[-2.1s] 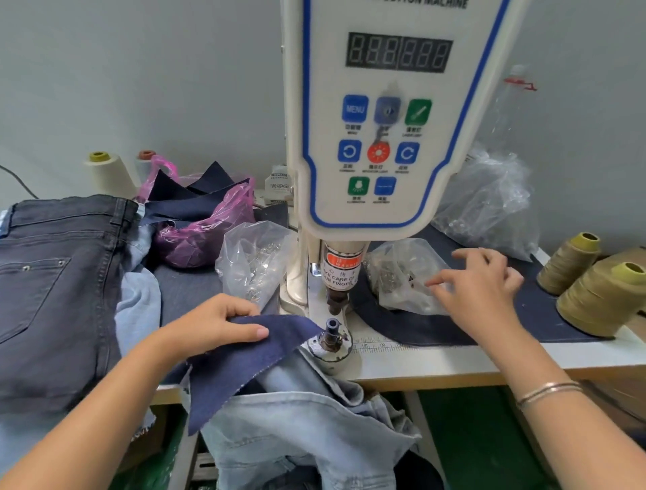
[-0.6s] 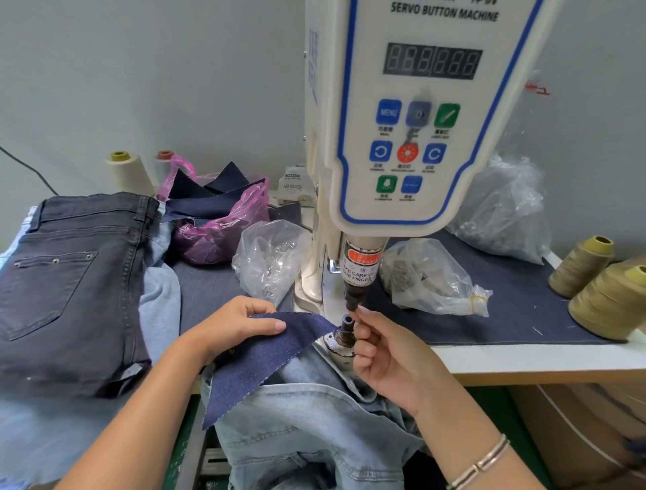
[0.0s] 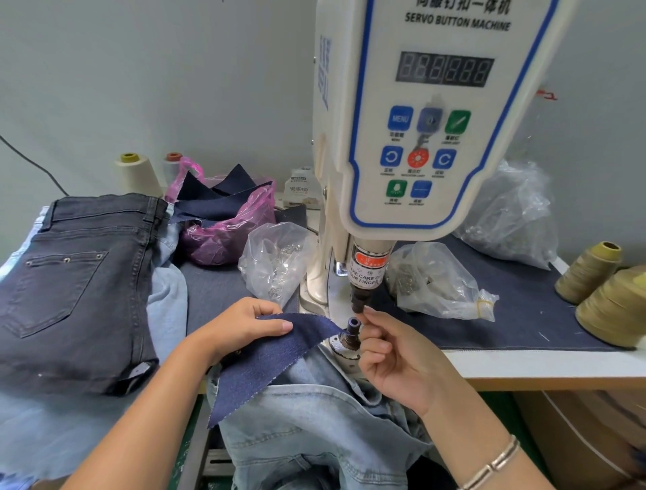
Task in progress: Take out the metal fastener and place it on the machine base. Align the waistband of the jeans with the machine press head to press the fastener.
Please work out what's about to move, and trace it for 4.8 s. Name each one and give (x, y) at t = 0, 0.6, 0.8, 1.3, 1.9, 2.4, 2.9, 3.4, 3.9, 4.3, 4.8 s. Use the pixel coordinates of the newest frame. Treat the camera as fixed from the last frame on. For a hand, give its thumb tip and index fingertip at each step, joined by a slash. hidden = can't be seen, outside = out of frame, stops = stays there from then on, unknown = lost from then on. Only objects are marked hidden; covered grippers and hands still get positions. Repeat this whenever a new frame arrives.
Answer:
light blue denim shorts: (318, 424) (299, 422) (283, 429) (281, 420) (281, 416) (280, 412) (286, 414) (275, 421) stops
triangular navy fabric scrap: (262, 359) (259, 358) (258, 361) (258, 369) (256, 369) (257, 369) (256, 369) (252, 360) stops
small metal fastener: hidden hidden hidden hidden hidden hidden hidden hidden (268, 287) (271, 288) (273, 323)
left hand: (292, 327)/(274, 337) (292, 326)/(278, 334) (293, 328)/(282, 335) (292, 325)/(283, 334) (291, 323)/(282, 328) (296, 328)/(290, 334) (298, 330)/(298, 332) (278, 308)/(288, 304) (268, 293)/(274, 299) (268, 287)/(274, 294) (267, 290)/(271, 302)
right hand: (358, 313)/(351, 316) (355, 318)/(356, 319) (322, 333)/(308, 320) (282, 270)/(277, 268) (269, 260)/(261, 259) (269, 261)/(263, 258) (268, 262)/(261, 258) (262, 269)/(260, 274) (271, 289)/(268, 290) (278, 286)/(270, 288) (273, 320)/(273, 327)

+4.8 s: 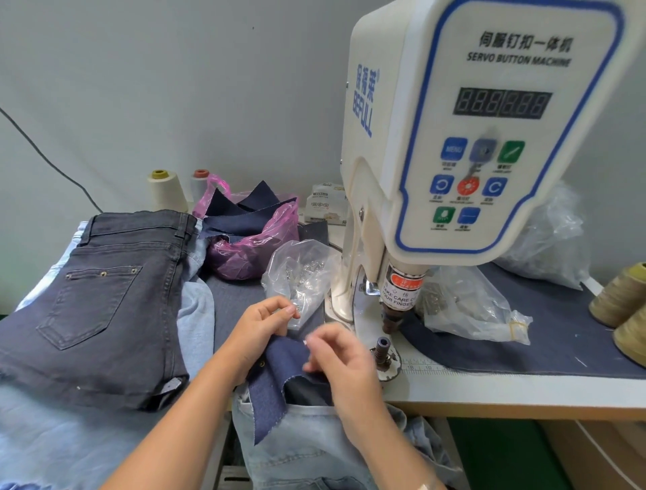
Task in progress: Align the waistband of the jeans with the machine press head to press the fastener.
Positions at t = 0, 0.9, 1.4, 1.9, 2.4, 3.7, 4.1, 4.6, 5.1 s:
light blue denim shorts: (308, 445) (308, 445) (308, 445) (325, 467) (322, 467) (370, 450) (373, 433) stops
triangular navy fabric scrap: (275, 376) (281, 369) (294, 377) (297, 406) (303, 410) (313, 393) (309, 381) stops
small metal fastener: (306, 341) (382, 339) (383, 341) (384, 342) (384, 342) (384, 342) hidden hidden hidden
left hand: (295, 306)/(298, 318) (298, 308)/(300, 322) (329, 314)/(324, 328) (336, 364)/(321, 364) (317, 392)/(295, 382) (371, 355)/(344, 360) (367, 344)/(363, 358) (372, 345)/(368, 354) (372, 339)/(369, 354)
right hand: (305, 339)/(305, 346) (382, 339)/(388, 338) (353, 389)/(330, 357) (333, 410)/(355, 412) (346, 400)/(344, 402) (395, 355)/(394, 376) (392, 335)/(405, 356) (390, 335)/(400, 353) (390, 332)/(400, 350)

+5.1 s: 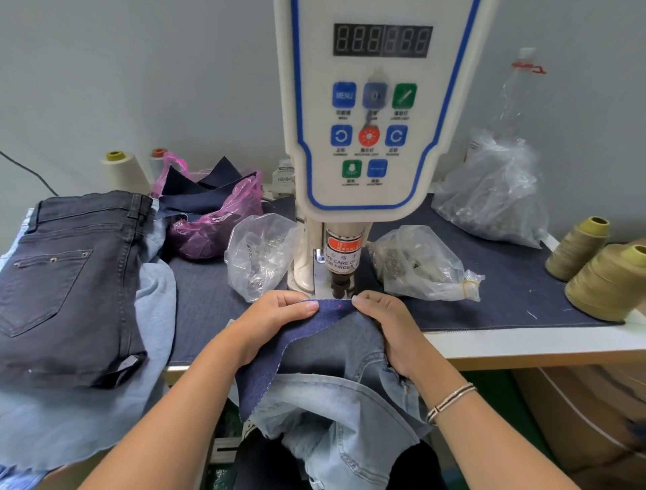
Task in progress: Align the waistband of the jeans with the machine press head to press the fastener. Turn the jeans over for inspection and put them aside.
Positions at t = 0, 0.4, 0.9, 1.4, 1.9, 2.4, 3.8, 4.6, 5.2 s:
light blue denim shorts: (333, 394) (336, 395) (334, 393) (335, 393) (337, 392) (342, 402) (253, 394) (260, 358) (241, 337)
small metal rivet cap: hidden hidden hidden hidden (339, 307) (343, 323) hidden hidden hidden
left hand: (324, 306)/(323, 320) (322, 307)/(324, 320) (326, 309)/(322, 316) (320, 306)/(324, 316) (320, 308)/(322, 317) (321, 314)/(299, 332) (299, 279)/(306, 270) (124, 312)/(163, 273) (202, 244)/(220, 207)
right hand: (347, 299)/(354, 314) (348, 298)/(355, 316) (348, 300)/(357, 316) (349, 300)/(354, 315) (350, 302)/(352, 316) (357, 314)/(366, 329) (256, 352)/(246, 265) (227, 257)/(258, 279) (271, 246)/(246, 232)

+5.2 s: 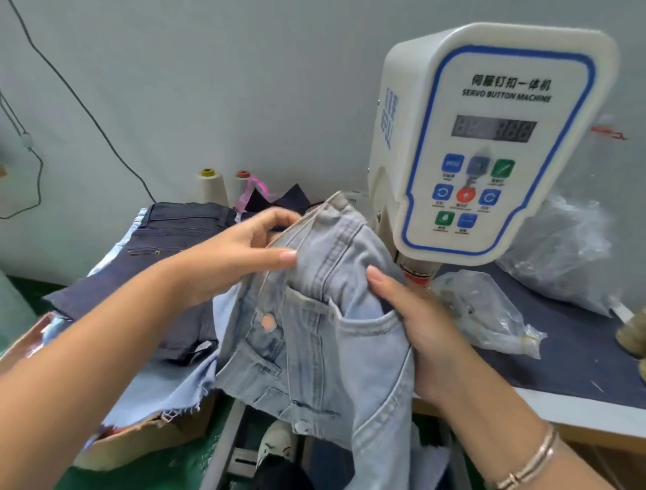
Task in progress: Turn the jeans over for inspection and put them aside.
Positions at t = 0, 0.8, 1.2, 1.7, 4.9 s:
light blue denim shorts: (328, 343) (220, 315) (236, 374) (113, 237) (108, 277)
dark grey denim shorts: (151, 258) (151, 258) (151, 258) hidden (181, 307)
left hand: (302, 261)/(311, 231) (163, 235)/(184, 245) (239, 248)/(250, 234) (104, 118)/(106, 99) (187, 182)/(189, 220)
right hand: (364, 272)/(340, 257) (282, 267)/(280, 261) (190, 311)/(213, 237) (169, 318)/(160, 269) (470, 367)/(458, 361)

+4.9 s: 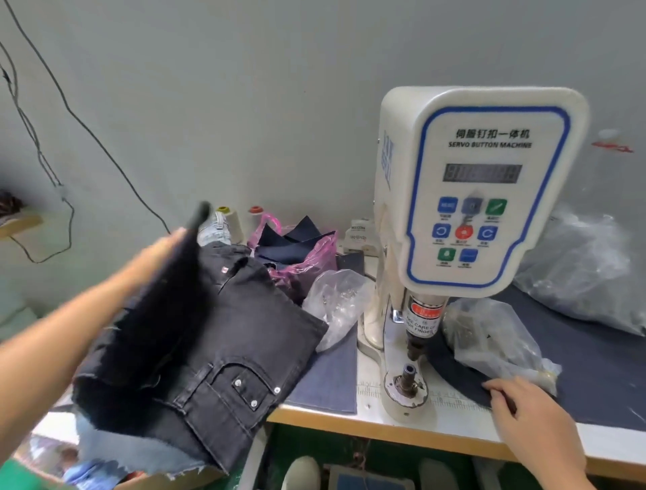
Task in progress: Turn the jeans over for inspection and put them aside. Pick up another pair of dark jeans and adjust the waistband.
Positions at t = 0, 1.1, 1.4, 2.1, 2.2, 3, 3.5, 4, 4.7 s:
dark grey denim shorts: (202, 349) (231, 314) stops
frayed navy fabric strip: hidden hidden hidden hidden hidden (293, 231) (318, 355) (331, 387) (315, 357)
left hand: (205, 226)/(207, 260) (299, 283)/(298, 283) (287, 293)/(298, 295) (296, 270)/(297, 266) (296, 268)/(298, 265) (286, 204)/(286, 204) (286, 274)/(295, 265) (285, 251)/(292, 246) (300, 262)/(309, 264)
right hand: (495, 396)/(482, 390) (308, 296)/(300, 269) (309, 292)/(302, 278) (320, 298)/(324, 281) (320, 297)/(323, 282) (300, 266)/(312, 242) (316, 324)/(314, 320) (298, 327)/(287, 307) (290, 289)/(293, 284)

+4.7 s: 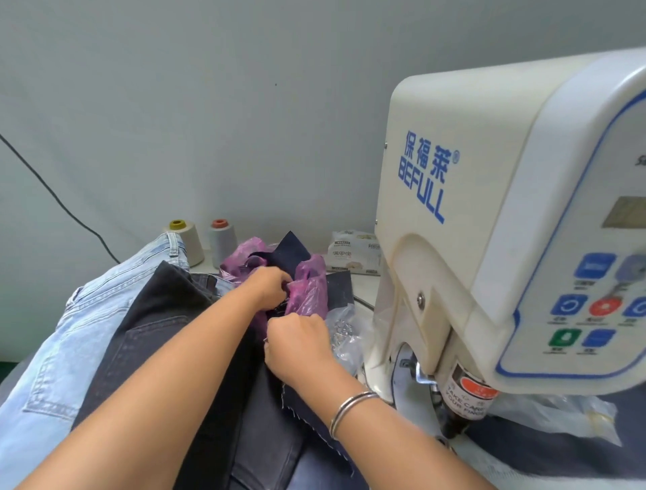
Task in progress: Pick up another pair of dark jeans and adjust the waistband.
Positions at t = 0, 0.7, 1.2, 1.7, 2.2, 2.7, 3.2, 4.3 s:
frayed navy fabric strip: (308, 419) (323, 422) (262, 335) (277, 376) (273, 372) (275, 361) (283, 390) (276, 375)
left hand: (278, 289)/(289, 289) (280, 299)/(282, 302) (244, 297)/(255, 291) (262, 334)/(268, 318) (260, 329)/(266, 320) (263, 319)/(274, 298) (273, 342)/(268, 346) (266, 346)/(264, 336)
right hand: (270, 331)/(273, 323) (288, 345)/(278, 317) (324, 283)/(317, 284) (334, 348)/(322, 342) (319, 358)/(307, 345) (326, 344)/(317, 338) (326, 343)/(315, 339) (445, 434)/(450, 446)

